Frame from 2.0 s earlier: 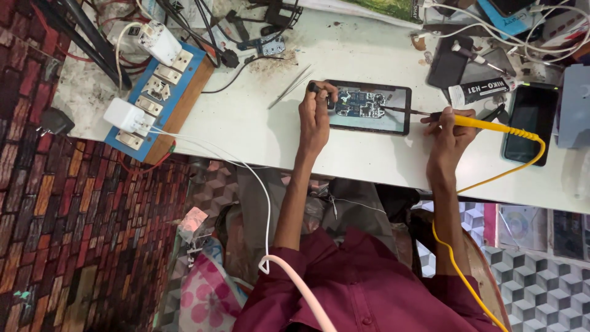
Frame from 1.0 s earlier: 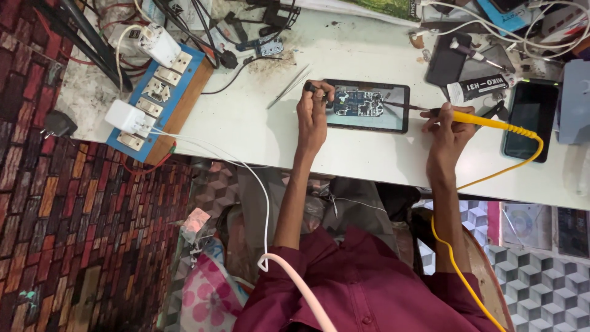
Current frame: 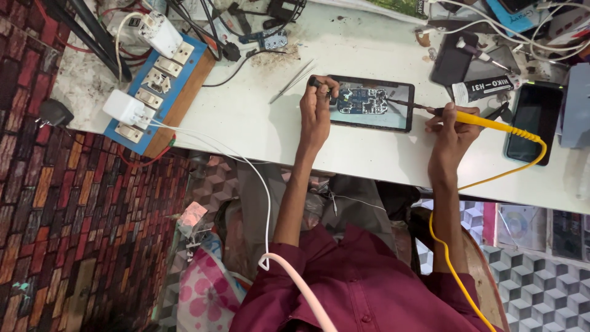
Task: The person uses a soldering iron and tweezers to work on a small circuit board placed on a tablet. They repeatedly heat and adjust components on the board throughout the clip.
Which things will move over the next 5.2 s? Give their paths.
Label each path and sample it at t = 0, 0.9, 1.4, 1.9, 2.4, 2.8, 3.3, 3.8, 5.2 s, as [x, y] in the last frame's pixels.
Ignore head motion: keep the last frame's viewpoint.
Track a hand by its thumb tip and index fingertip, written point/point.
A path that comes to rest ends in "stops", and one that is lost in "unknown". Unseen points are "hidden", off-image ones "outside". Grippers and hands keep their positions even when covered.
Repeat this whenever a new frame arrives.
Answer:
yellow soldering iron: [466, 117] [455, 117] [448, 116] [450, 120] [449, 117] [458, 115] [453, 116] [450, 117] [442, 117]
small black-capped hand tool: [313, 82] [314, 82] [314, 82] [316, 84] [317, 83] [314, 81] [326, 86] [322, 85] [319, 83]
right hand: [451, 104]/[448, 112] [437, 106]/[438, 109] [430, 107]/[435, 106] [433, 109]/[436, 110] [431, 107]/[434, 109] [443, 103]/[439, 108] [436, 106]/[436, 108] [435, 108]/[437, 111] [424, 109]/[428, 108]

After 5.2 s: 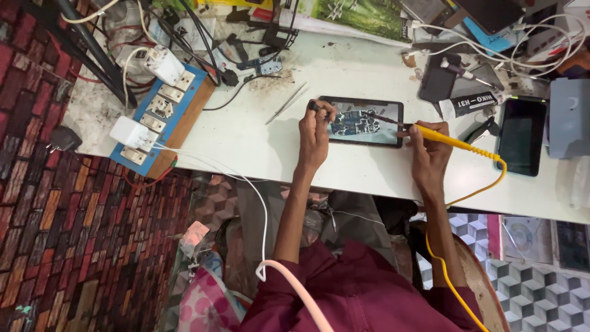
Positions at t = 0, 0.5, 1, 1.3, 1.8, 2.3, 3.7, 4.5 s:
yellow soldering iron: [431, 135] [431, 134] [432, 133] [431, 134] [429, 137] [447, 133] [447, 128] [456, 131]
left hand: [322, 107]/[330, 113] [322, 107]/[331, 115] [322, 108]/[330, 112] [326, 104]/[335, 111] [326, 108]/[334, 113] [325, 105]/[330, 102] [319, 102]/[318, 92] [319, 103]/[319, 99]
right hand: [414, 128]/[418, 126] [413, 128]/[417, 127] [415, 126]/[419, 125] [413, 127]/[417, 126] [412, 129]/[416, 129] [438, 126]/[429, 124] [434, 119]/[429, 123] [443, 119]/[438, 123]

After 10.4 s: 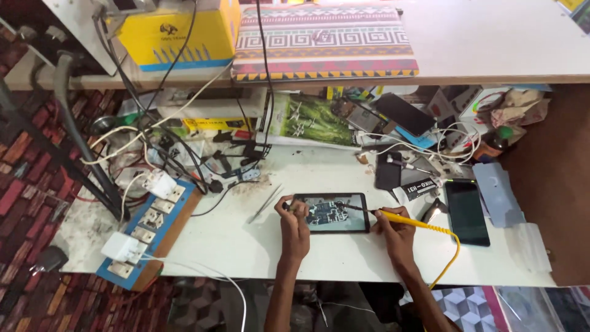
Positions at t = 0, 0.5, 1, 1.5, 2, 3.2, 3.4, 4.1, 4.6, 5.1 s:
yellow soldering iron: [394, 217] [395, 217] [397, 216] [398, 218] [395, 217] [400, 220] [409, 222] [403, 223] stops
right hand: [378, 214]/[382, 213] [380, 213]/[384, 213] [381, 213]/[386, 212] [380, 211]/[385, 211] [377, 212]/[383, 213] [384, 212]/[388, 216] [393, 211]/[398, 216] [386, 213]/[391, 217] stops

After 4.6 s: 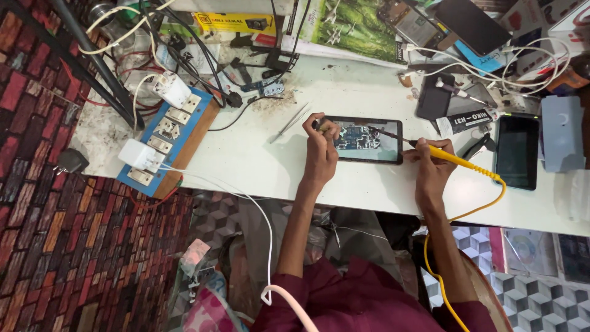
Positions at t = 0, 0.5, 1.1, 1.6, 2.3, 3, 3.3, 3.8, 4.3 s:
left hand: [330, 128]/[324, 117] [327, 125]/[320, 110] stops
right hand: [422, 140]/[424, 145] [422, 142]/[426, 148] [419, 141]/[423, 146] [419, 139]/[423, 145] [429, 138]/[430, 147] [423, 139]/[426, 146] [418, 140]/[421, 146] [426, 138]/[426, 146] [428, 139]/[435, 135]

